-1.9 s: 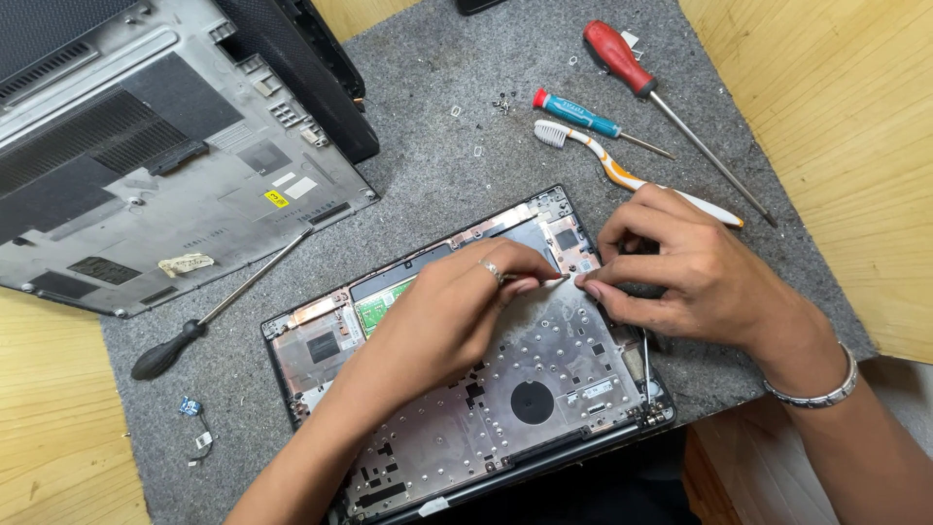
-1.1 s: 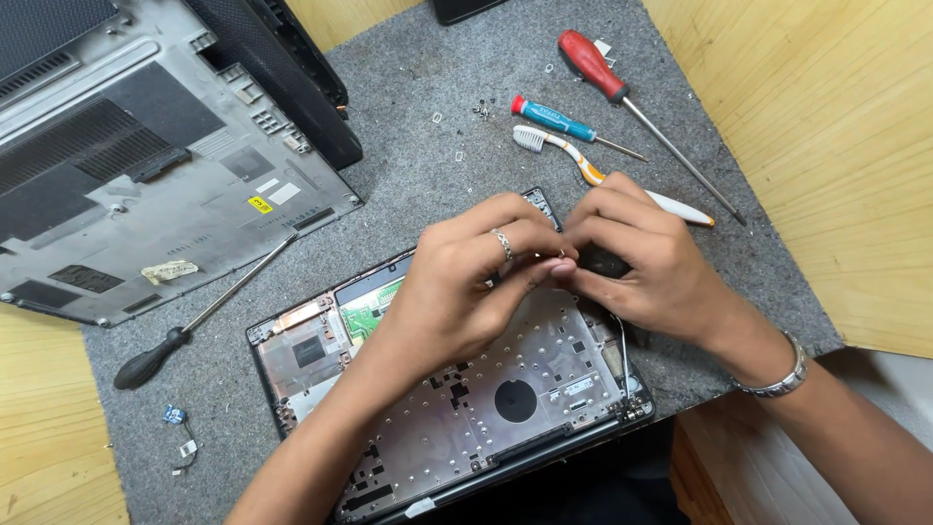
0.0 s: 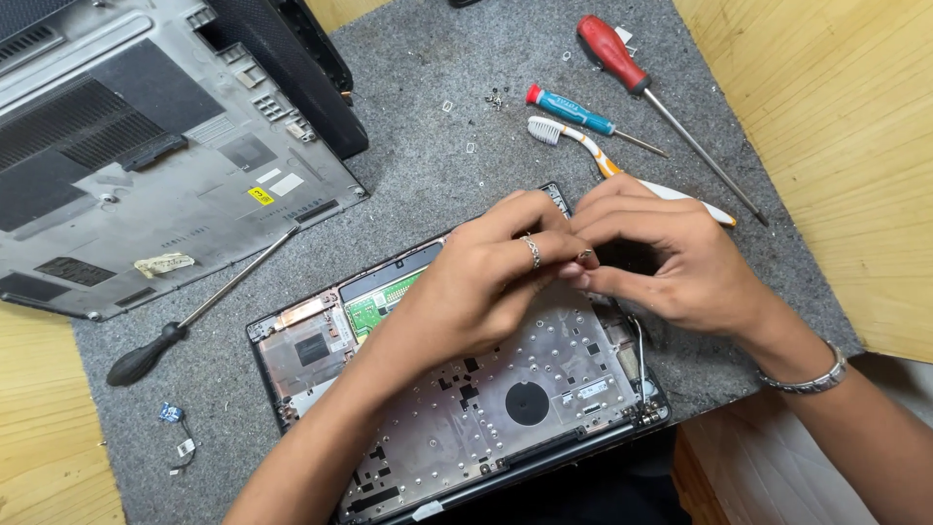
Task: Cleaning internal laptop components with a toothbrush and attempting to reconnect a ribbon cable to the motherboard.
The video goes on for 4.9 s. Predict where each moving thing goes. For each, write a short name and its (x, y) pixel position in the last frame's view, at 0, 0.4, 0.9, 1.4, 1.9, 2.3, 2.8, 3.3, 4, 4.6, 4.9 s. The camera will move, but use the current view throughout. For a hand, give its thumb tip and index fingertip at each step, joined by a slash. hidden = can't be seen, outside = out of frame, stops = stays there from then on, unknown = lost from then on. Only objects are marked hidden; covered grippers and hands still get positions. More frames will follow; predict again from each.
small red precision screwdriver: hidden hidden hidden hidden hidden (456, 163) (468, 167) (467, 162) (446, 129) (473, 154) (545, 253)
left hand: (570, 260)/(588, 255) (581, 276)/(581, 266) (582, 269)/(577, 263) (575, 278)/(589, 269) (570, 281)/(589, 273) (443, 134)/(442, 146) (469, 142)/(461, 163) (466, 146)/(463, 157) (432, 129)/(445, 128) (456, 150)/(470, 149) (523, 245)/(536, 253)
right hand: (572, 283)/(567, 259) (562, 279)/(580, 263) (574, 263)/(579, 258) (570, 270)/(577, 273) (579, 264)/(591, 282) (603, 289)/(579, 280) (592, 296)/(577, 275) (597, 294)/(568, 273) (616, 289)/(588, 276) (624, 286)/(595, 280) (632, 277)/(602, 285)

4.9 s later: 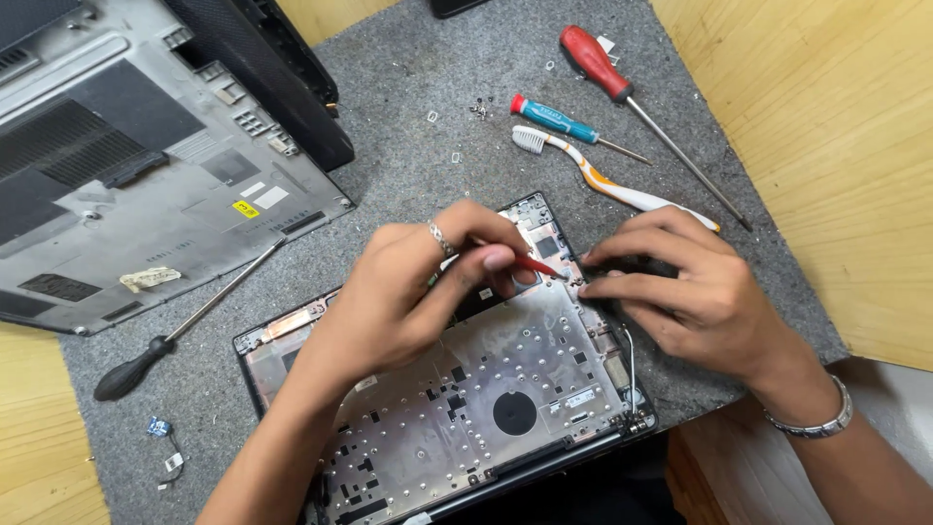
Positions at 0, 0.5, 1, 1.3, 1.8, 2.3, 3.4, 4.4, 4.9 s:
small red precision screwdriver: (523, 260) (539, 311) (545, 304) (550, 303) (546, 305) (539, 303) (569, 299) hidden hidden
left hand: (500, 252)/(515, 259) (510, 319)/(530, 306) (515, 314)/(531, 298) (517, 313)/(536, 298) (518, 313)/(533, 300) (509, 311)/(524, 298) (562, 298)/(547, 292) (605, 308)/(595, 291) (607, 308)/(606, 297)
right hand: (615, 281)/(585, 289) (599, 293)/(566, 285) (616, 279)/(590, 282) (618, 280)/(590, 286) (609, 304)/(581, 304) (617, 298)/(580, 302) (605, 300)/(580, 282) (577, 293)/(610, 307) (585, 290)/(626, 304)

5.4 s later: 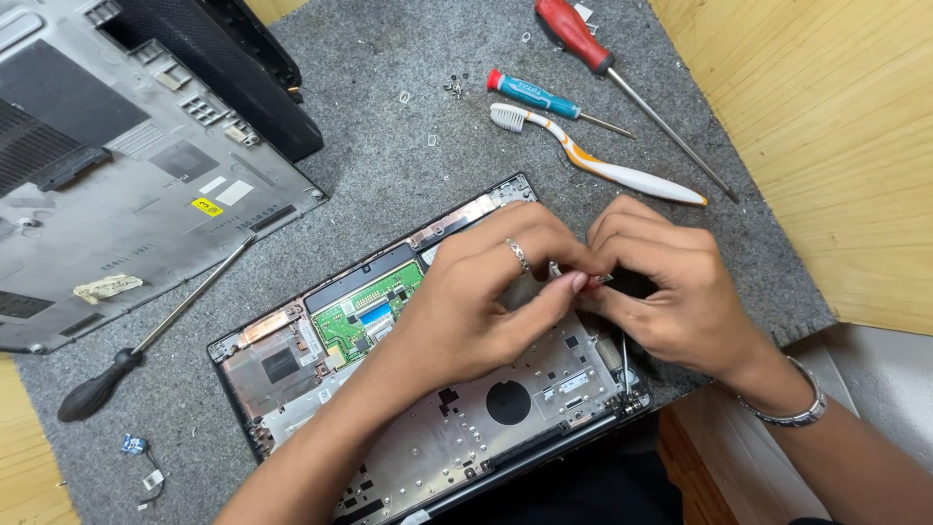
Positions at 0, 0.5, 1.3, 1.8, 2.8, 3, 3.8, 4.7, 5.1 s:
small red precision screwdriver: hidden hidden hidden hidden (459, 176) (416, 156) (423, 158) (420, 124) (426, 119)
left hand: (582, 274)/(601, 266) (591, 296)/(595, 297) (596, 294)/(576, 272) (568, 268)/(579, 269) (451, 152)/(441, 170) (401, 127)/(393, 151) (414, 133)/(405, 159) (428, 136)/(422, 144) (424, 133)/(422, 135)
right hand: (567, 279)/(593, 287) (574, 297)/(595, 294) (594, 283)/(593, 299) (573, 289)/(577, 287) (589, 304)/(562, 290) (598, 306)/(567, 293) (560, 322)/(551, 300) (558, 317)/(552, 288) (561, 317)/(553, 288)

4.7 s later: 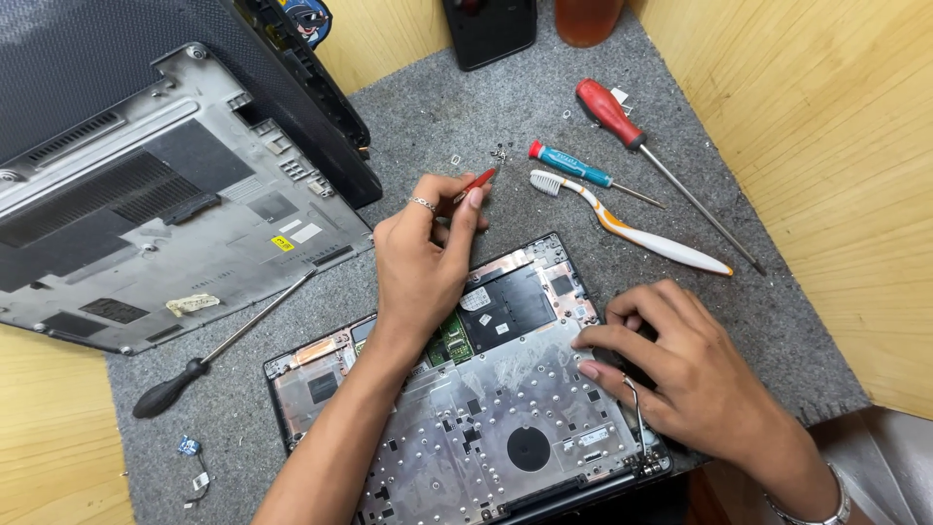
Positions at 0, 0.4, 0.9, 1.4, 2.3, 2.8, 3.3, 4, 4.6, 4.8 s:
small red precision screwdriver: (471, 187) (476, 183) (572, 334) (585, 363) (587, 368) (587, 367) (589, 368) (585, 366) (595, 387) (595, 385)
left hand: (476, 197)/(471, 203) (474, 195)/(472, 196) (554, 295)/(545, 311) (572, 341)/(561, 352) (578, 346)/(569, 360) (581, 348)/(572, 365) (583, 353)/(574, 368) (578, 351)/(567, 366) (587, 387)/(587, 385) (583, 384)/(583, 381)
right hand: (584, 368)/(580, 340) (587, 369)/(581, 340) (615, 355)/(602, 343) (641, 403)/(629, 378) (635, 399)/(626, 385) (629, 399)/(629, 381) (632, 398)/(631, 380) (621, 395)/(626, 382) (630, 388)/(625, 374) (629, 384)/(624, 374)

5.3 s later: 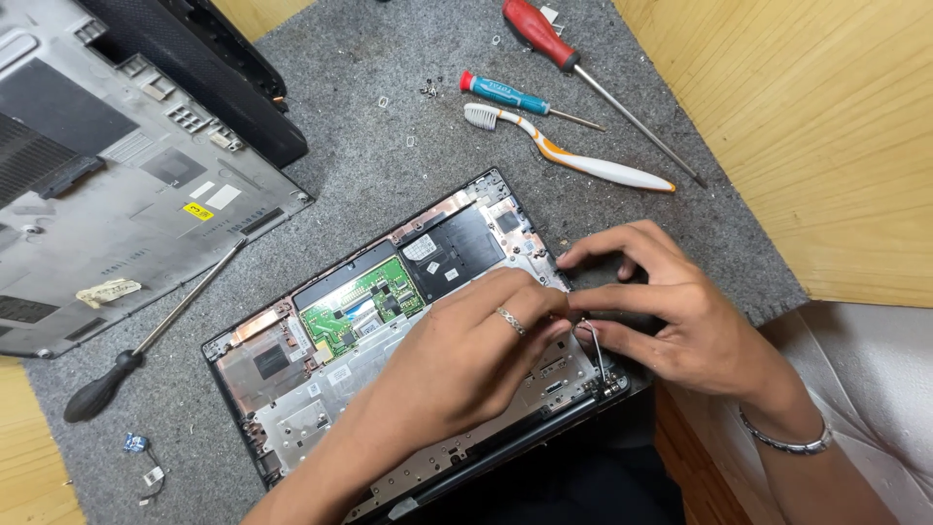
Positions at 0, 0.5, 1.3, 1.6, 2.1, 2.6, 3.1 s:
left hand: (560, 329)/(560, 314) (612, 335)/(605, 319) (596, 345)/(626, 309) (589, 335)/(615, 326) (602, 336)/(593, 327) (589, 340)/(603, 333) (541, 296)/(538, 289)
right hand: (583, 332)/(562, 308) (582, 330)/(612, 326) (560, 331)/(612, 331) (581, 339)/(588, 343) (580, 340)/(590, 337) (575, 318)/(596, 339) (577, 348)/(580, 304)

